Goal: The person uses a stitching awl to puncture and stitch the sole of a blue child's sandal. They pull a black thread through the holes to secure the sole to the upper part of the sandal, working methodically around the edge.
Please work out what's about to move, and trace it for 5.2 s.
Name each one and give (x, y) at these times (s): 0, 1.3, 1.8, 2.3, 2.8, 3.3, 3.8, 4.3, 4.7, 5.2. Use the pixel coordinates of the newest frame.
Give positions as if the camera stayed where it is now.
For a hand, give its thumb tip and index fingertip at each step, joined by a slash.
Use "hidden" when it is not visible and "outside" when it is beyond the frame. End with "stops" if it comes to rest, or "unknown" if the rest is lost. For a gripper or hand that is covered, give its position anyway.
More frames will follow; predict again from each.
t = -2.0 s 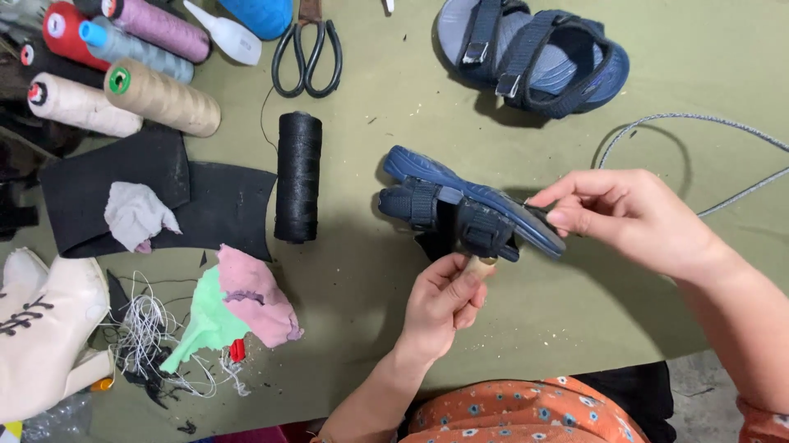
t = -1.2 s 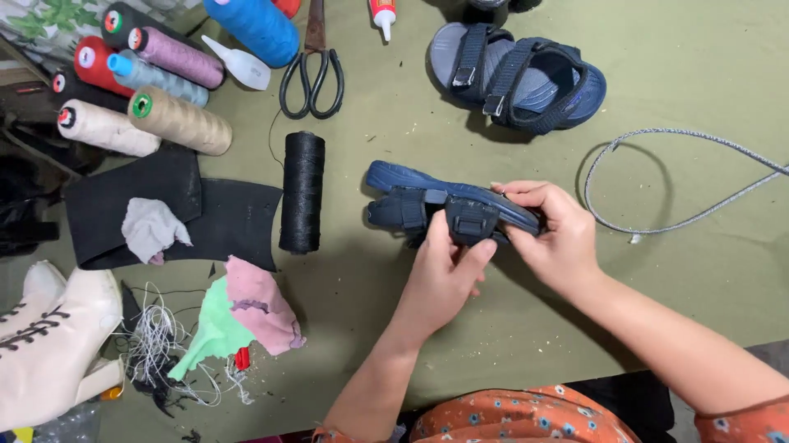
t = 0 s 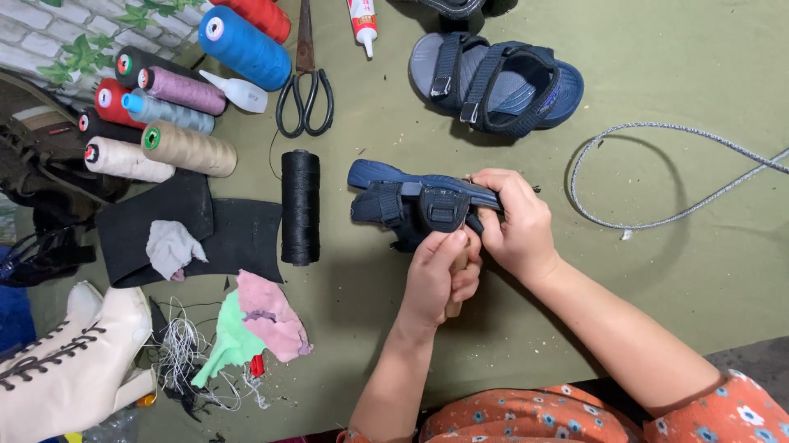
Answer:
blue child's sandal: (423, 201) (419, 181) (422, 179) (421, 188) (415, 185) (416, 189) (411, 205) (414, 196) (418, 222) (416, 190)
wooden-handled stitching awl: (459, 268) hidden hidden hidden hidden hidden (451, 272) (443, 276) (436, 278) hidden
left hand: (463, 231)/(477, 253) (464, 215)/(472, 199) (463, 217)/(471, 184) (463, 223)/(467, 187) (454, 232)/(461, 184) (458, 225)/(463, 178) (452, 236)/(466, 208) (453, 234)/(454, 189) (447, 240)/(460, 235) (458, 230)/(459, 200)
right hand: (482, 194)/(475, 187) (483, 180)/(477, 167) (484, 177)/(480, 160) (472, 179)/(473, 168) (467, 177)/(468, 164) (471, 175)/(471, 167) (454, 187)/(456, 178) (468, 177)/(471, 176) (463, 190)/(468, 188) (481, 174)/(480, 173)

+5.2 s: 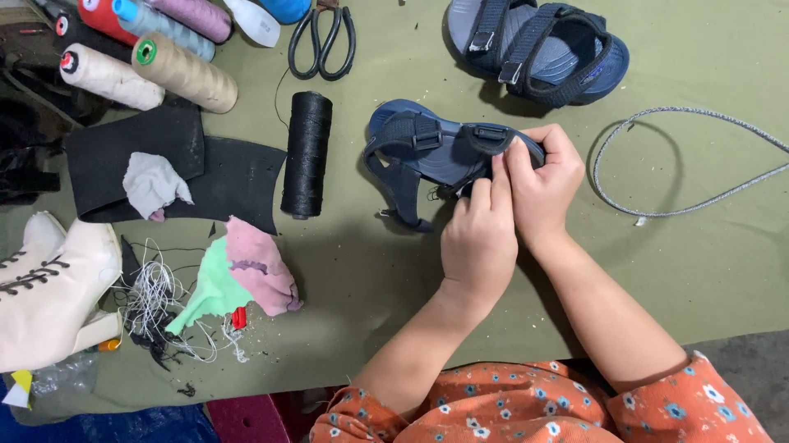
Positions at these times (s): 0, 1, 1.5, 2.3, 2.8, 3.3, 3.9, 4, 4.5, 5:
blue child's sandal: (446, 151) (444, 178) (445, 164) (442, 174) (435, 181) (424, 172) (423, 173) (421, 175) (435, 153) (543, 134)
wooden-handled stitching awl: hidden hidden hidden (484, 236) (473, 209) hidden hidden hidden (464, 229) (508, 262)
left hand: (490, 197)/(496, 165) (491, 213)/(495, 164) (493, 208)/(497, 156) (489, 199)/(495, 177) (478, 220)/(481, 203) (459, 219)/(471, 184) (446, 221)/(453, 231) (435, 221)/(456, 192) (485, 230)/(486, 206) (523, 274)/(512, 219)
right hand: (518, 143)/(517, 142) (502, 154)/(503, 150) (509, 146)/(510, 148) (512, 143)/(509, 150) (488, 188)/(494, 164) (475, 185)/(486, 175) (473, 184)/(469, 171) (474, 181)/(469, 169) (504, 178)/(506, 152) (510, 184)/(504, 154)

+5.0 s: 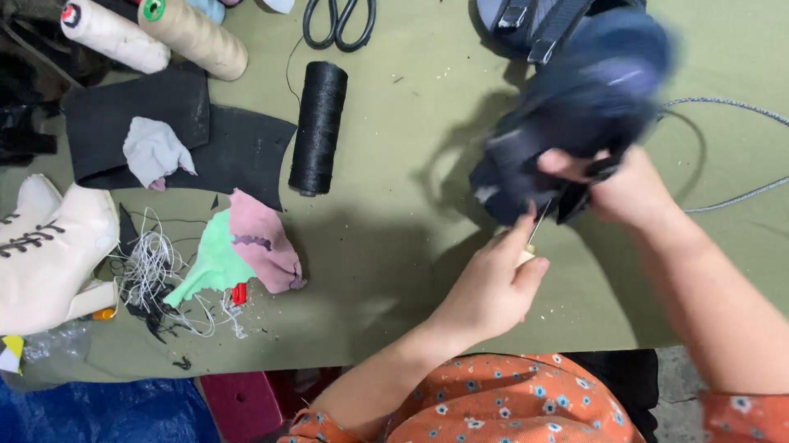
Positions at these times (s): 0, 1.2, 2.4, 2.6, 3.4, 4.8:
blue child's sandal: (573, 117) (636, 183) (581, 134) (574, 139) (585, 120) (471, 75)
wooden-handled stitching awl: (526, 250) hidden hidden (488, 261) (478, 248) (425, 214)
left hand: (542, 262)/(532, 205) (507, 259)/(504, 199) (503, 230)/(506, 199) (496, 227)/(514, 220) (487, 263)/(482, 249) (444, 209)/(442, 196)
right hand: (534, 168)/(529, 137) (578, 126)/(586, 105) (521, 145)/(530, 143) (512, 146)/(518, 148) (502, 150)/(508, 151) (505, 104)/(523, 3)

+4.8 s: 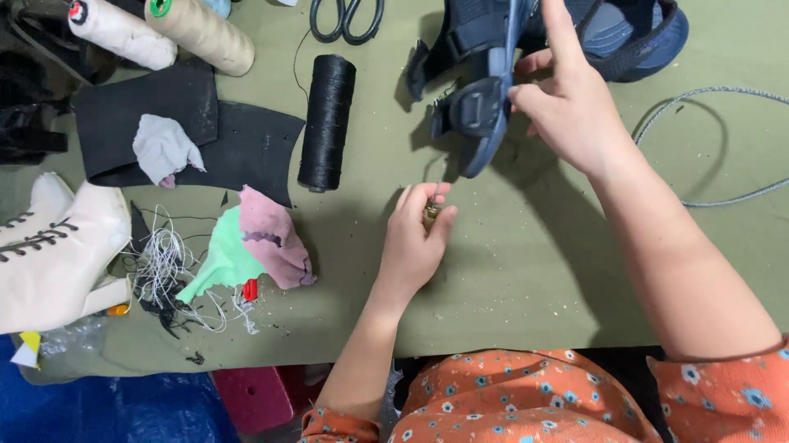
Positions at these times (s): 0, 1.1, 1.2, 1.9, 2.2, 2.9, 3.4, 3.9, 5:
blue child's sandal: (478, 68) (470, 76) (465, 82) (477, 90) (479, 88) (481, 82) (476, 80) (477, 79) (470, 84)
wooden-handled stitching awl: (432, 212) (433, 213) (439, 201) (403, 216) (399, 187) stops
black thread strand: hidden (527, 169) (527, 169) (527, 169) (527, 169) (527, 169) (517, 150) stops
left hand: (451, 206)/(449, 193) (464, 197)/(496, 185) (468, 187)/(495, 179) (434, 211)/(424, 213) (496, 181)/(521, 150) (478, 145)/(467, 138) (497, 132)/(499, 130) (507, 134)/(508, 138) (507, 148)/(511, 152)
right hand: (514, 97)/outside (498, 136)/(509, 82) (500, 144)/(512, 90) (537, 130)/(533, 123) (545, 132)/(536, 123) (536, 129)/(538, 108) (529, 167)/(526, 135) (526, 151)/(529, 149) (518, 129)/(519, 139)

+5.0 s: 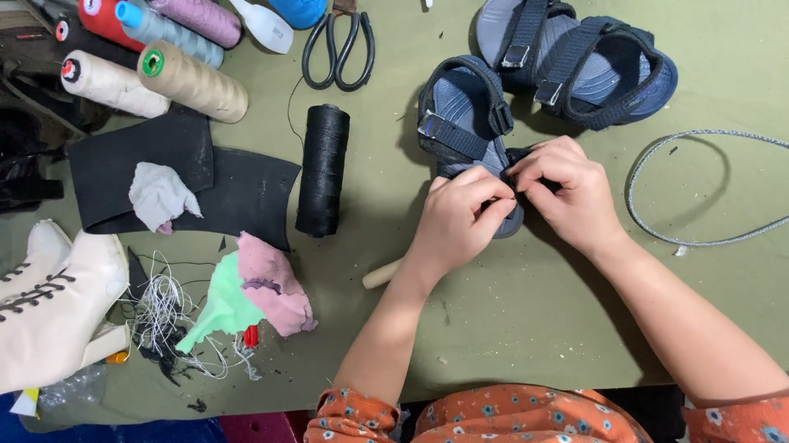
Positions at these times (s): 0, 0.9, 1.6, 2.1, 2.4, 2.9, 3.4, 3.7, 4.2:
blue child's sandal: (469, 138) (474, 140) (481, 143) (477, 145) (477, 145) (483, 133) (484, 158) (502, 155) (500, 152)
black thread strand: (514, 191) (518, 178) (507, 203) (502, 167) (507, 173) (549, 145) (561, 158) (579, 151) (596, 178)
left hand: (508, 199)/(513, 203) (506, 192)/(533, 175) (496, 261)/(491, 262) (471, 181)/(473, 188) (475, 183)/(480, 189) (492, 172)/(491, 173) (474, 160)/(478, 169) (492, 147)/(536, 119) (496, 145)/(519, 132)
right hand: (518, 176)/(520, 188) (525, 192)/(527, 150) (546, 166)/(532, 133) (526, 201)/(536, 198) (540, 204)/(551, 201) (587, 127)/(575, 143) (582, 129)/(578, 150) (610, 124)/(612, 136) (666, 142)/(678, 143)

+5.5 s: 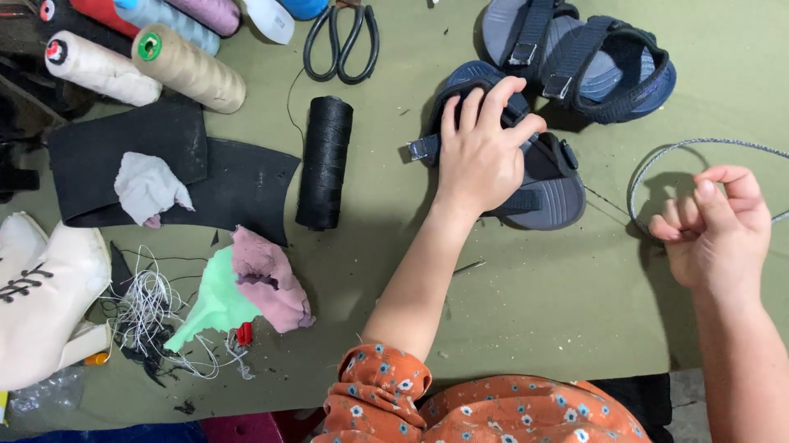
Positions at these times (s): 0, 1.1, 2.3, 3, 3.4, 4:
blue child's sandal: (508, 148) (496, 158) (510, 143) (516, 136) (510, 144) (444, 165)
black thread strand: (610, 203) (554, 195) (538, 174) (562, 221) (552, 178) (509, 204)
left hand: (502, 146)/(536, 133) (512, 152)/(518, 141) (522, 197)/(508, 164) (567, 217)/(570, 224) (509, 190)/(505, 198) (408, 179)/(404, 175)
right hand: (701, 181)/(708, 187) (553, 209)/(541, 183) (588, 147)/(612, 192) (586, 147)/(617, 191) (580, 161)/(579, 179) (473, 252)/(468, 245)

